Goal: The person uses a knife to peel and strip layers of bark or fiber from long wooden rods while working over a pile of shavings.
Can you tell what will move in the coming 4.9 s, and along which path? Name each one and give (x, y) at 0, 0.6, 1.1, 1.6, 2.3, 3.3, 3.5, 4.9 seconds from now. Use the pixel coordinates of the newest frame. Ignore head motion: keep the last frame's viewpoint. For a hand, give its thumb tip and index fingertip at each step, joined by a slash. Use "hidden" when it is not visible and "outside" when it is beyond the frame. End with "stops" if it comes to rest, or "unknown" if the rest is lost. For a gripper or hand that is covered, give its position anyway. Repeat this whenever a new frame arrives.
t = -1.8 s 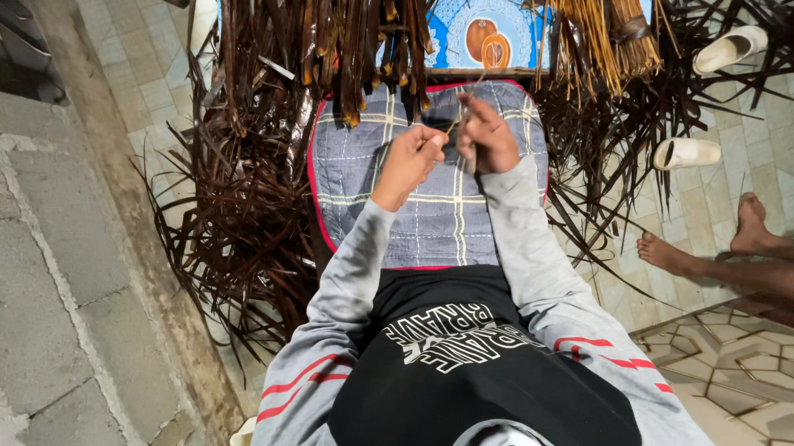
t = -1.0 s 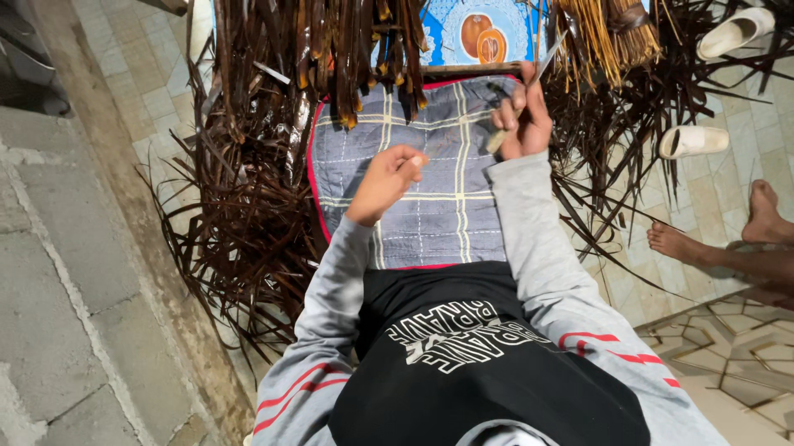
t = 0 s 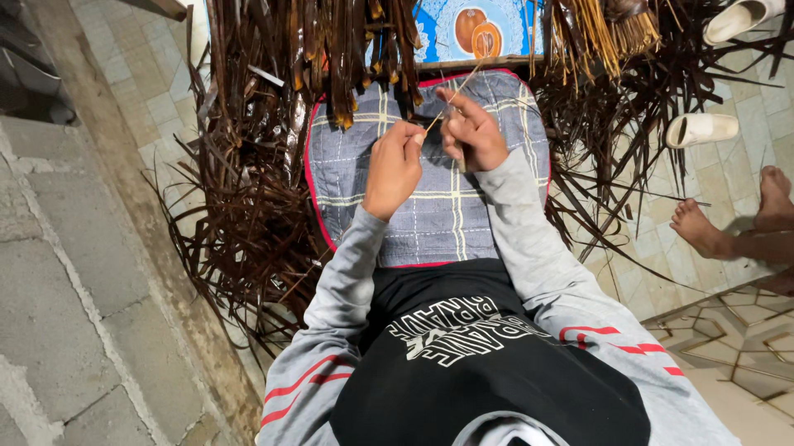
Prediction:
small knife: (454, 124) (466, 139) (504, 110) (600, 28) (527, 62) (457, 139) (461, 145) (522, 106)
thin golden stick: (457, 92) (460, 92) (454, 115) hidden hidden hidden hidden hidden
long dark brown palm leaf: hidden hidden hidden hidden (405, 37) (486, 79) (490, 78) (521, 82)
left hand: (417, 136)/(423, 134) (416, 134)/(422, 139) (406, 123)/(420, 118) (432, 13)/outside (410, 39)/(405, 28) (443, 128)/(448, 139) (447, 130)/(451, 142) (467, 130)/(465, 91)
right hand: (449, 124)/(445, 88) (446, 131)/(428, 105) (483, 111)/(493, 122) (585, 37)/(583, 45) (516, 82)/(523, 64) (457, 146)/(447, 120) (463, 151)/(451, 122) (512, 122)/(529, 83)

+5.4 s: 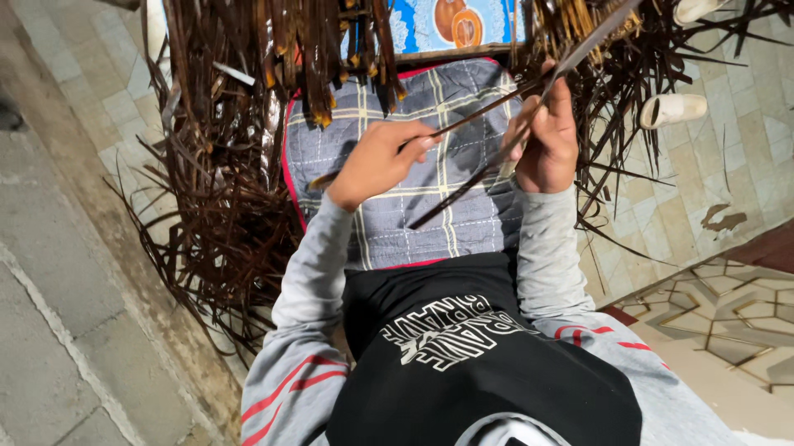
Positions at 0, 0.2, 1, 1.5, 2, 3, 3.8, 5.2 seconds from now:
small knife: (536, 111) (517, 110) (547, 122) (543, 138) (543, 125) (549, 127) (699, 108) (512, 125)
long dark brown palm leaf: (533, 84) (516, 86) (556, 89) (527, 104) (512, 113) (519, 99) (422, 53) (456, 116)
peeled dark leaf strip: hidden hidden hidden hidden hidden hidden (532, 164) (436, 167)
left hand: (431, 140)/(437, 145) (459, 132)/(462, 91) (509, 117)/(515, 110) (508, 117)/(521, 97) (483, 119)/(487, 121) (499, 110)/(498, 123) (424, 61)/(428, 45) (426, 139)/(428, 142)
right hand: (534, 111)/(551, 60) (510, 120)/(528, 79) (556, 114)/(583, 67) (546, 120)/(573, 71) (545, 136)/(541, 85) (539, 126)/(565, 75) (687, 112)/(733, 86) (514, 108)/(497, 95)

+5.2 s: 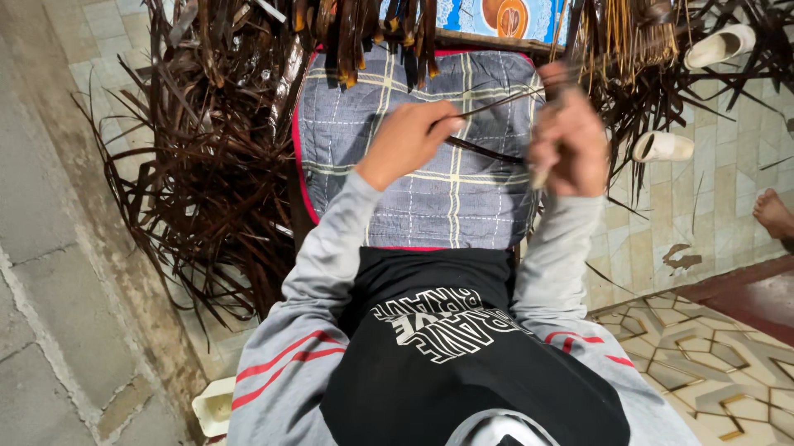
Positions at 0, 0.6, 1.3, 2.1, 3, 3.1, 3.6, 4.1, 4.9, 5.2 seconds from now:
small knife: (552, 124) (493, 136) (493, 137) (524, 118) (585, 126) (584, 127) (570, 112) (594, 123) (610, 108) (658, 105)
long dark brown palm leaf: (496, 103) (548, 88) (587, 95) (582, 91) (610, 108) (612, 108) (613, 101) (607, 108) (619, 103) (648, 97)
left hand: (459, 121)/(458, 124) (478, 120)/(469, 131) (480, 108)/(479, 111) (485, 124)/(486, 116) (439, 136)/(439, 138) (423, 131)/(424, 138) (476, 128)/(496, 124) (453, 143)/(465, 129) (525, 128)/(536, 127) (490, 129)/(497, 129)
right hand: (559, 107)/(544, 90) (492, 145)/(490, 100) (491, 137)/(493, 90) (522, 117)/(519, 100) (594, 119)/(591, 93) (590, 117)/(585, 95) (564, 117)/(562, 93) (597, 116)/(591, 95) (603, 114)/(597, 93) (653, 111)/(648, 86)

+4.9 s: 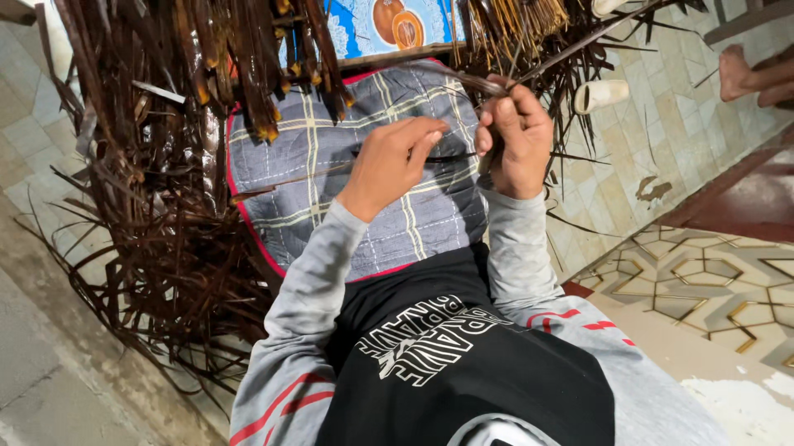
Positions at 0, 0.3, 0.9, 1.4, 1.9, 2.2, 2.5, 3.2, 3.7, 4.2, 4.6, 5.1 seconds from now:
small knife: (506, 93) (548, 77) (522, 69) (486, 123) (448, 98) (440, 115) (417, 170) (406, 151) (395, 127) (404, 131) (438, 121) (452, 129)
long dark brown palm leaf: (511, 87) (535, 74) (494, 72) (430, 105) hidden hidden hidden (400, 118) (411, 103) (415, 101) (410, 128) (396, 122)
left hand: (436, 134)/(447, 129) (407, 143)/(415, 140) (374, 114)/(386, 108) (403, 103)/(415, 101) (291, 187)/(294, 186) (262, 181)/(268, 179) (287, 132)/(303, 122) (370, 167)/(383, 163) (386, 151)/(389, 146) (388, 144)/(397, 141) (380, 169)/(389, 157) (368, 166)/(377, 158)
right hand: (501, 101)/(491, 82) (544, 84)/(535, 62) (513, 92)/(505, 86) (477, 124)/(472, 86) (449, 102)/(434, 81) (444, 107)/(422, 85) (414, 140)/(390, 132) (401, 135)/(383, 115) (398, 140)/(424, 89) (404, 142)/(421, 91) (431, 140)/(444, 78) (444, 123)/(453, 75)

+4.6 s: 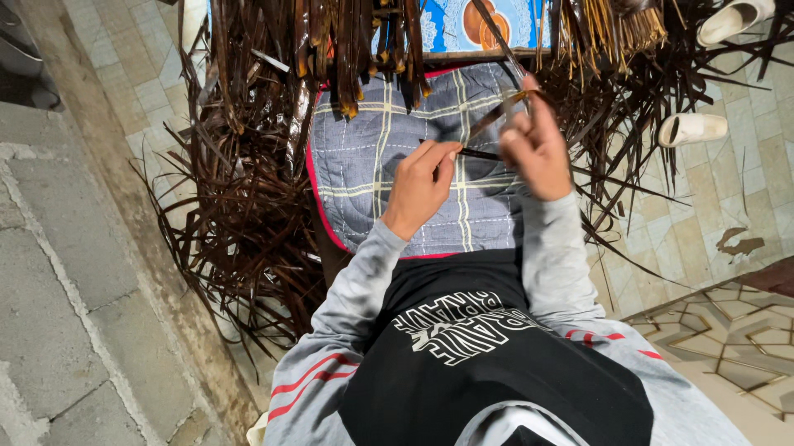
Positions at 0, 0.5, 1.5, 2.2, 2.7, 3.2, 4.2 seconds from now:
small knife: (515, 118) (527, 127) (575, 114) (588, 91) (558, 117) (550, 123) (532, 129)
long dark brown palm leaf: (486, 120) (474, 112) (460, 148) (451, 148) (483, 126) (486, 128) hidden
left hand: (450, 155)/(460, 145) (439, 150)/(449, 144) (451, 154)/(461, 148) (444, 149)/(453, 144) (449, 153)/(457, 145) (447, 157)/(455, 156) (428, 96)/(444, 92)
right hand: (505, 134)/(528, 77) (520, 120)/(538, 75) (589, 87)/(583, 71) (591, 94)/(587, 64) (560, 99)/(557, 74) (554, 105)/(553, 73) (509, 128)/(523, 145)

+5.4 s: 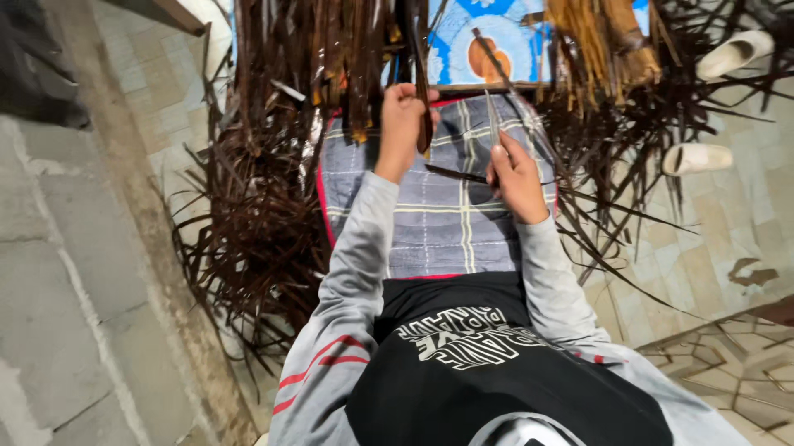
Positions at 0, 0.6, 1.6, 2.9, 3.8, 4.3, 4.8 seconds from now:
small knife: (495, 136) (465, 152) (454, 165) (464, 156) (505, 137) (475, 134) (519, 120)
wide reddish-brown palm leaf: (422, 81) (505, 87) (507, 107) (486, 106) (522, 132) (511, 122) (509, 134)
left hand: (423, 105)/(412, 92) (454, 172)/(446, 168) (445, 163)/(452, 174) (437, 173)/(442, 191) (408, 192)/(402, 210) (435, 172)/(440, 158) (411, 180)/(417, 154)
right hand: (495, 148)/(493, 127) (466, 153)/(455, 123) (460, 173)/(446, 148) (464, 177)/(459, 138) (500, 160)/(493, 142) (468, 160)/(466, 132) (509, 140)/(513, 115)

